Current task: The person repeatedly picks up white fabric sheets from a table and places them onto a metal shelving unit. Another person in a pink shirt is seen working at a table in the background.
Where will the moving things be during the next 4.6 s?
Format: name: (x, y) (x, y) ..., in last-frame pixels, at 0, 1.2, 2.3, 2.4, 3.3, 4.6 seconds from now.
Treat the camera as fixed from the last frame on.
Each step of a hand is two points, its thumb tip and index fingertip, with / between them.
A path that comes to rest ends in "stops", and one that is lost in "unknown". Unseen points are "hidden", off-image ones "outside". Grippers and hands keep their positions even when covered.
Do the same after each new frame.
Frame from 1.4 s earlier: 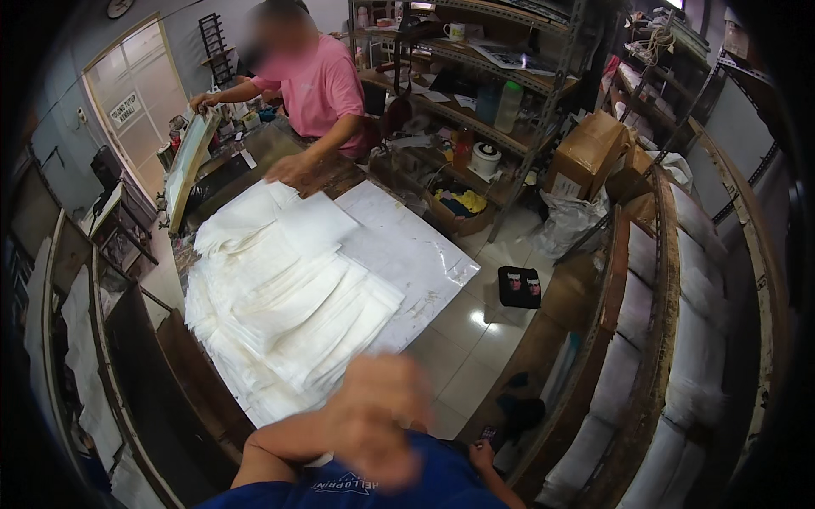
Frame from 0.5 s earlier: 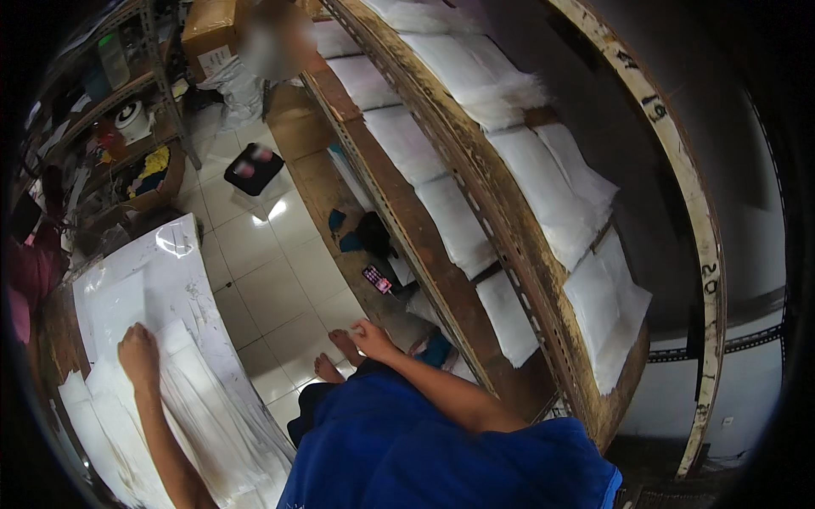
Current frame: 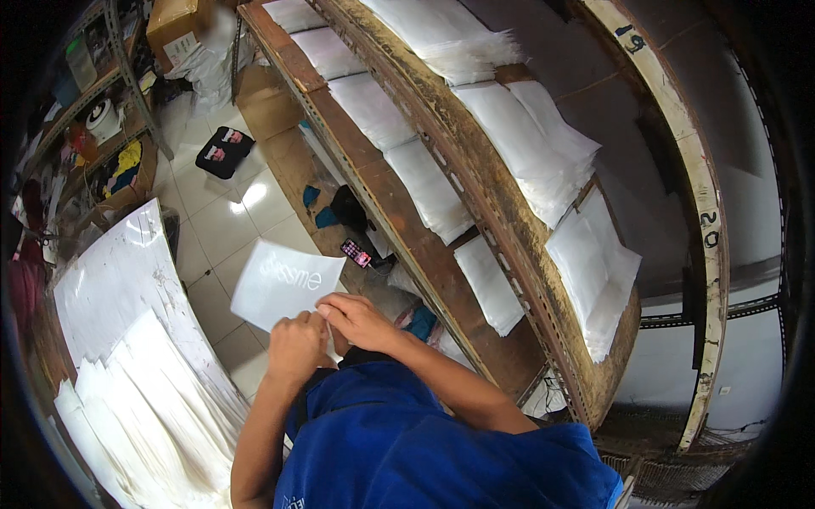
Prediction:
translucent white printed sheet: (287, 282) (510, 273) hidden hidden hidden hidden
translucent white printed sheet: hidden hidden hidden hidden (104, 408) (146, 396)
left hand: (324, 329)/(316, 329) (432, 431)/(449, 393) (315, 398)/(301, 381) (264, 408)/(244, 391) (102, 423)/(98, 421) (244, 387)/(250, 374)
right hand: (324, 313)/(320, 301) (556, 273)/(554, 276) (395, 296)/(393, 288) (359, 310)/(355, 303) (327, 297)/(327, 293) (167, 366)/(164, 366)

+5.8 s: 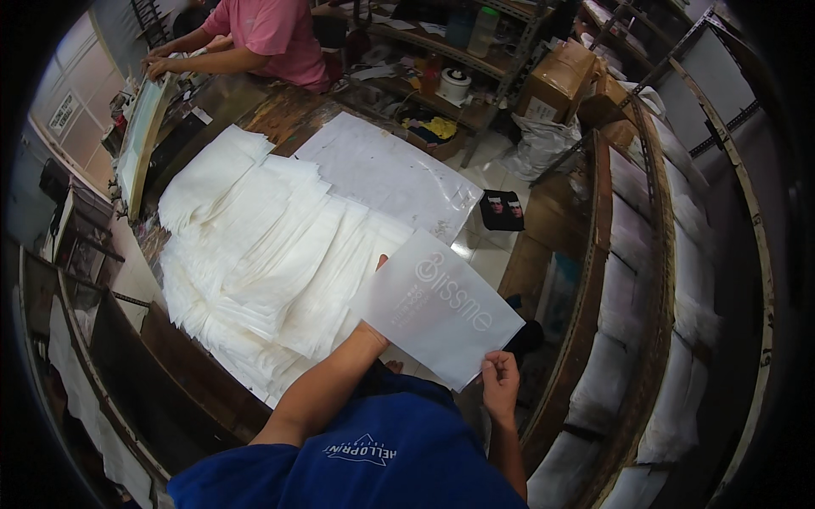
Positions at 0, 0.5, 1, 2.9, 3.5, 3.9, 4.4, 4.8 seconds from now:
translucent white printed sheet: (439, 308) (451, 323) (488, 373) (538, 466) (553, 477) stops
left hand: (386, 256)/(437, 258) (391, 265)/(440, 268) (420, 295)/(455, 304) (435, 403)/(438, 407) (429, 428)/(434, 429) (398, 431)/(406, 426) (287, 404)/(306, 399) (213, 318)/(226, 308)
right hand: (485, 363)/(488, 358) (491, 378)/(493, 374) (502, 424)/(505, 420) (523, 506)/(523, 504) (410, 456)/(412, 456) (434, 453)/(434, 454) (391, 426)/(394, 428) (370, 435)/(378, 436)

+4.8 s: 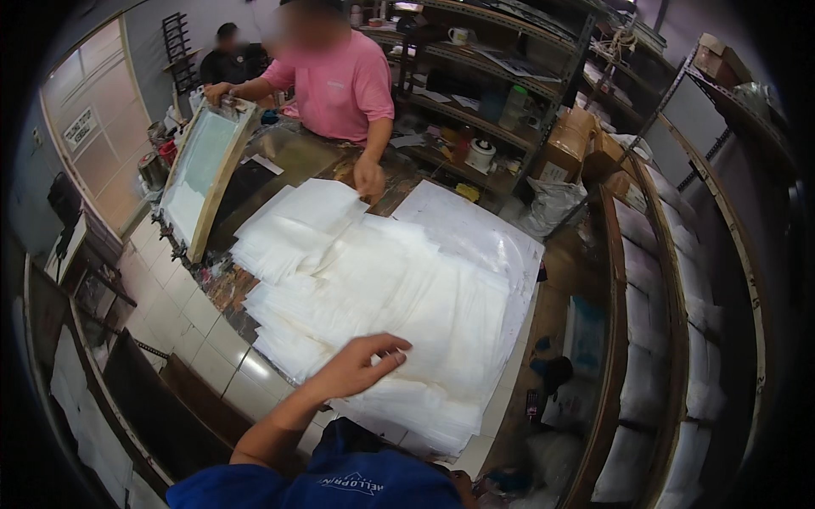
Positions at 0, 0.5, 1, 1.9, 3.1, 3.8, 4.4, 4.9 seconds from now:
translucent white printed sheet: hidden (399, 232) (438, 237) (584, 507) hidden hidden hidden hidden
left hand: (402, 357)/(408, 348) (441, 254)/(433, 247) (419, 233)/(414, 227) outside outside outside (413, 417)/(417, 409) (433, 259)/(429, 250)
right hand: (450, 472)/(455, 473) (454, 466)/(453, 468) (475, 480)/(470, 483) (607, 504)/(610, 500) unknown

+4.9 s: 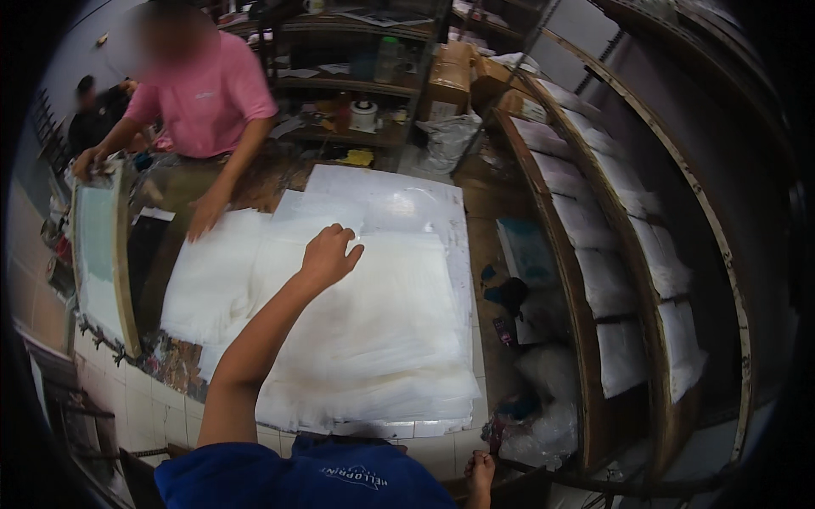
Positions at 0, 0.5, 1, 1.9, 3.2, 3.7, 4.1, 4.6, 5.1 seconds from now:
translucent white printed sheet: (316, 219) (323, 202) (504, 317) hidden hidden hidden hidden hidden hidden
left hand: (356, 249)/(349, 240) (352, 220)/(349, 223) (493, 351)/(499, 344) (479, 460)/(493, 453) (449, 469)/(457, 454) (337, 386)/(335, 373) (319, 335)/(312, 323) (331, 251)/(324, 244) (317, 249)/(315, 247)
right hand: (479, 451)/(476, 455) (484, 476)/(480, 478) (534, 385)/(540, 369) unknown

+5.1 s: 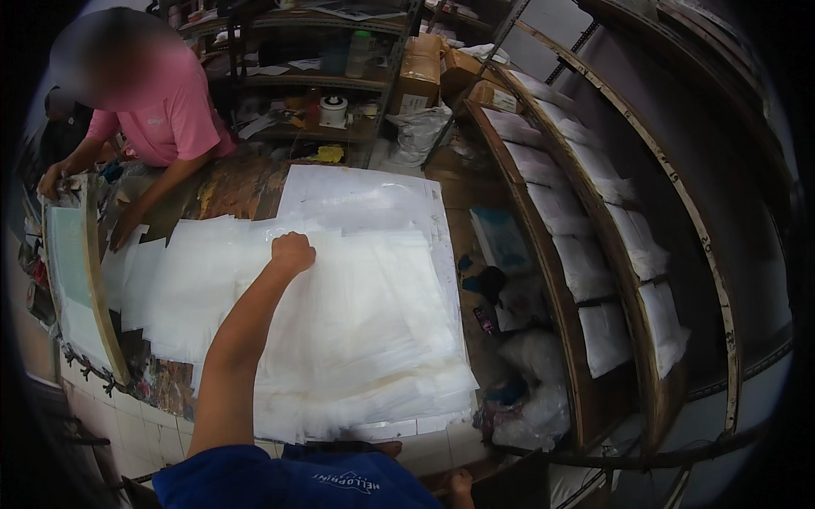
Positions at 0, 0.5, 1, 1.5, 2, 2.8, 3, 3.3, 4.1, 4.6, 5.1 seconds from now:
translucent white printed sheet: (280, 242) (328, 220) (530, 354) (561, 472) hidden hidden hidden hidden hidden hidden hidden
translucent white printed sheet: hidden hidden hidden hidden hidden hidden hidden hidden hidden (262, 280) (321, 251)
left hand: (302, 251)/(300, 250) (306, 229)/(303, 229) (507, 378)/(510, 363) (580, 499)/(593, 488) outside outside outside outside (408, 507)/(416, 495) (302, 400)/(302, 388) (316, 273)/(313, 267)
right hand: (453, 469)/(450, 472) (499, 429)/(492, 433) (535, 394)/(539, 370) (610, 480)/(606, 476) unknown

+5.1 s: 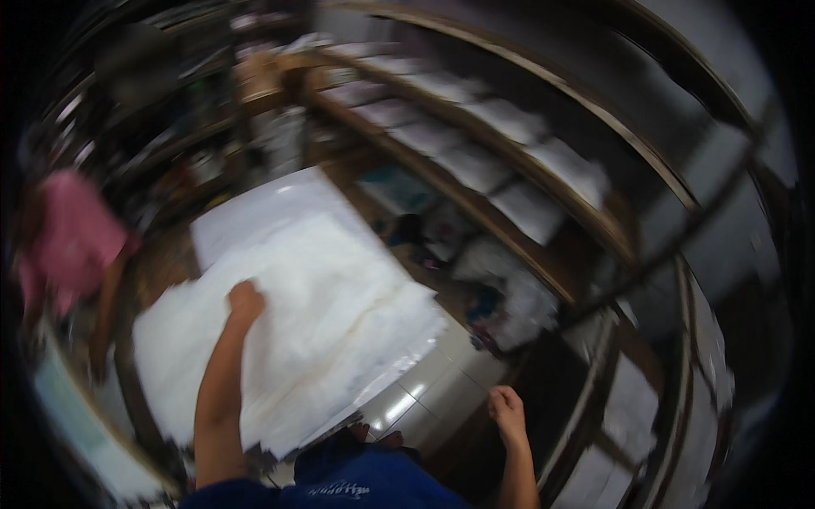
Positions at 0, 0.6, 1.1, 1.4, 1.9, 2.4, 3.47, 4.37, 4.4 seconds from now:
translucent white printed sheet: (248, 274) (432, 313) (643, 352) (725, 393) (694, 432) (695, 431) hidden hidden hidden
left hand: (255, 294)/(251, 292) (417, 346)/(420, 338) (483, 412)/(494, 398) (460, 412)/(469, 401) (503, 425)/(510, 415) (498, 434)/(510, 425) outside (273, 268)/(261, 268) (271, 268)/(259, 267)
right hand: (490, 391)/(487, 393) (450, 340)/(450, 325) (660, 324)/(657, 318) (747, 426)/(741, 433) (704, 480)/(699, 485) (704, 478)/(700, 484) (578, 279)/(577, 279) (487, 425)/(485, 428) (487, 425)/(484, 428)

